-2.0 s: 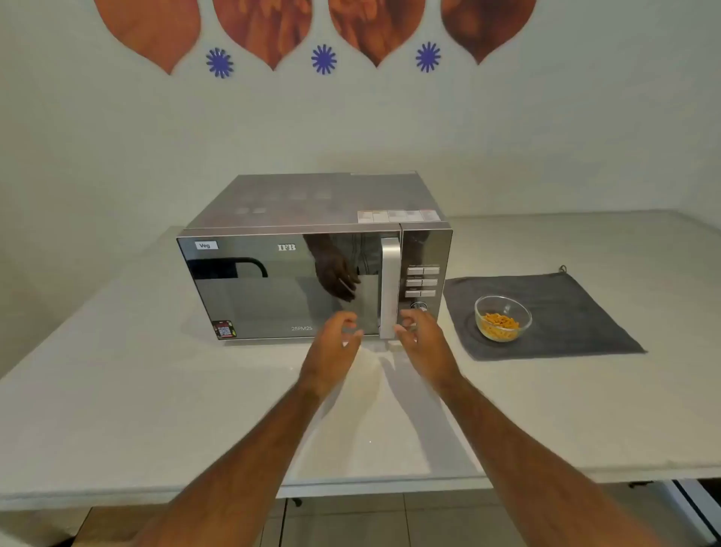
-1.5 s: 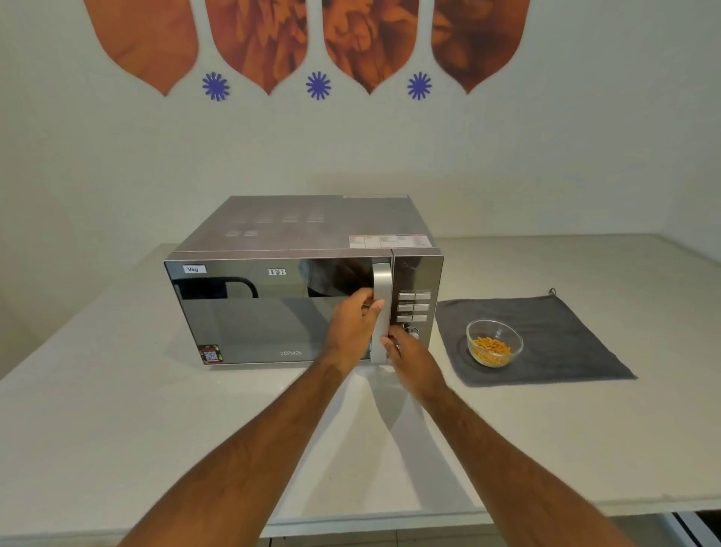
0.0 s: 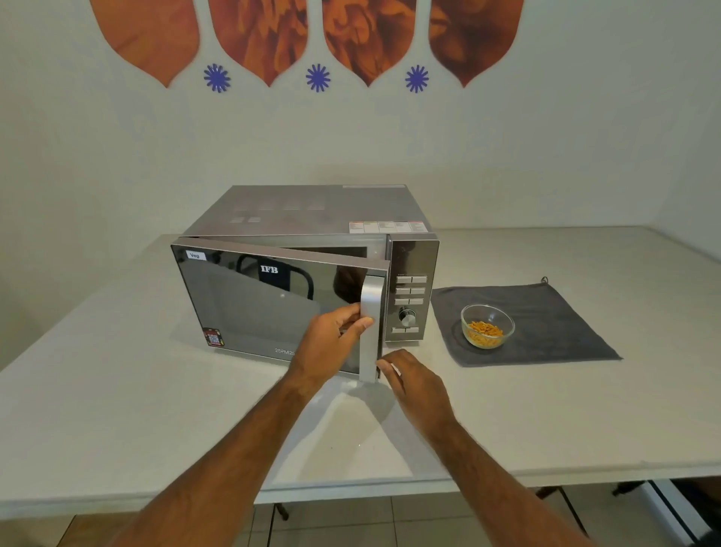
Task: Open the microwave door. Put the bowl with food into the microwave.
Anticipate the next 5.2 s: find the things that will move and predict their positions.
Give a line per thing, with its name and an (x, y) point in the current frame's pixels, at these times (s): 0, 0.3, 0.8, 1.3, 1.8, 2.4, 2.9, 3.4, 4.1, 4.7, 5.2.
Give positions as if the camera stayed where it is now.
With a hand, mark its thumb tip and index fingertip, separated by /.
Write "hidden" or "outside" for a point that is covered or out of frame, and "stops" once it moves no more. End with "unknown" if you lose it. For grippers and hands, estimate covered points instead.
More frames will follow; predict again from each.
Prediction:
mirrored microwave door with silver handle: (279, 306) (275, 316) (257, 332) (224, 353) (161, 378) (136, 374) stops
left hand: (368, 322)/(367, 309) (354, 344)/(356, 325) (303, 382)/(307, 375) (152, 414)/(180, 419) outside/(15, 436) outside (250, 347)/(238, 330) (334, 408)/(313, 376) (398, 366)/(397, 359) (468, 320)/(456, 327) (470, 325)/(467, 329)
right hand: (385, 362)/(382, 359) (399, 389)/(399, 389) (390, 412)/(401, 382) (388, 415)/(401, 381) (390, 417)/(403, 382) (388, 417)/(402, 382) (388, 416)/(402, 382) (388, 415)/(401, 381) (469, 338)/(469, 344) (504, 320)/(510, 328) (512, 332)/(508, 332)

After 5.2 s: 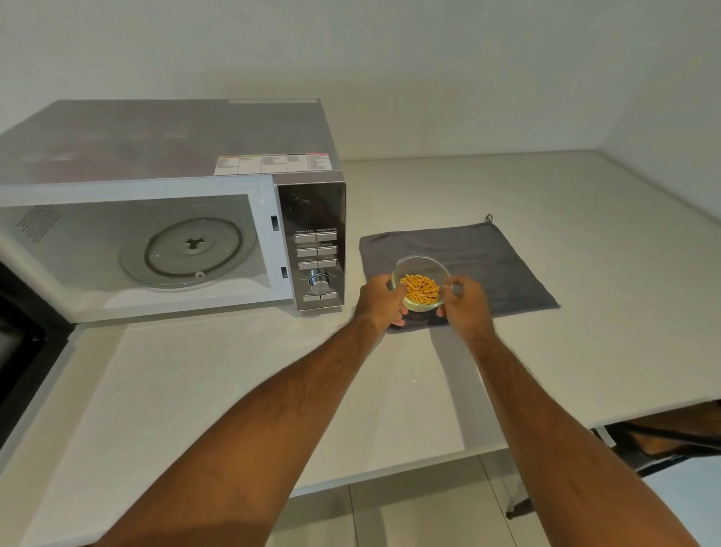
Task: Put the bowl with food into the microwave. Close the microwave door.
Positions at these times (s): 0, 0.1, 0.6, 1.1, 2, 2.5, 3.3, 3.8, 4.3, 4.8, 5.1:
small glass bowl of orange food: (420, 285) (421, 287) (415, 317) (348, 339) (183, 296) (173, 257) (182, 247) stops
left hand: (400, 283)/(398, 287) (397, 286)/(398, 291) (395, 319)/(394, 320) (329, 344)/(328, 331) (151, 303)/(152, 298) (148, 255)/(142, 259) (159, 242)/(161, 252) (154, 231)/(164, 244) (142, 257)/(153, 261) (148, 309)/(157, 305) (166, 325)/(174, 310)
right hand: (447, 288)/(444, 288) (448, 289)/(444, 288) (441, 310)/(440, 318) (376, 336)/(379, 331) (207, 289)/(217, 282) (189, 253)/(202, 253) (192, 241)/(203, 236) (192, 246)/(211, 234) (189, 275)/(215, 256) (212, 357)/(230, 323) (236, 379)/(260, 341)

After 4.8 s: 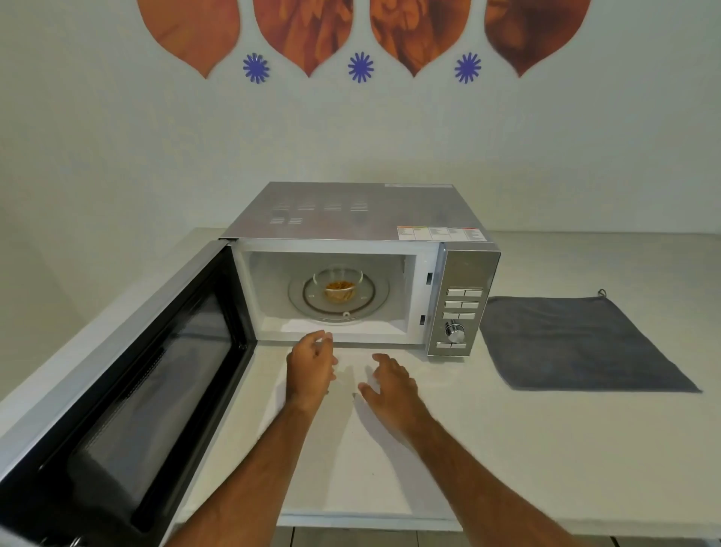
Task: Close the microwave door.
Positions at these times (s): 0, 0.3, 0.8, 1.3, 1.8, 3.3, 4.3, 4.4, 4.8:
mirrored microwave door with silver handle: (144, 395) (144, 395) (144, 395) (144, 395) (162, 391) (309, 340) (329, 307) stops
left hand: (325, 335)/(326, 333) (349, 348)/(350, 337) (298, 309)/(307, 293) (71, 325)/(91, 353) (2, 390)/(16, 450) (393, 355)/(393, 374) (440, 290)/(433, 293) (441, 292)/(433, 290) (440, 293)/(432, 287)
right hand: (362, 383)/(373, 357) (383, 405)/(399, 376) (381, 421)/(401, 385) (380, 422)/(401, 385) (380, 422)/(401, 385) (424, 392)/(423, 381) (423, 335)/(427, 327) stops

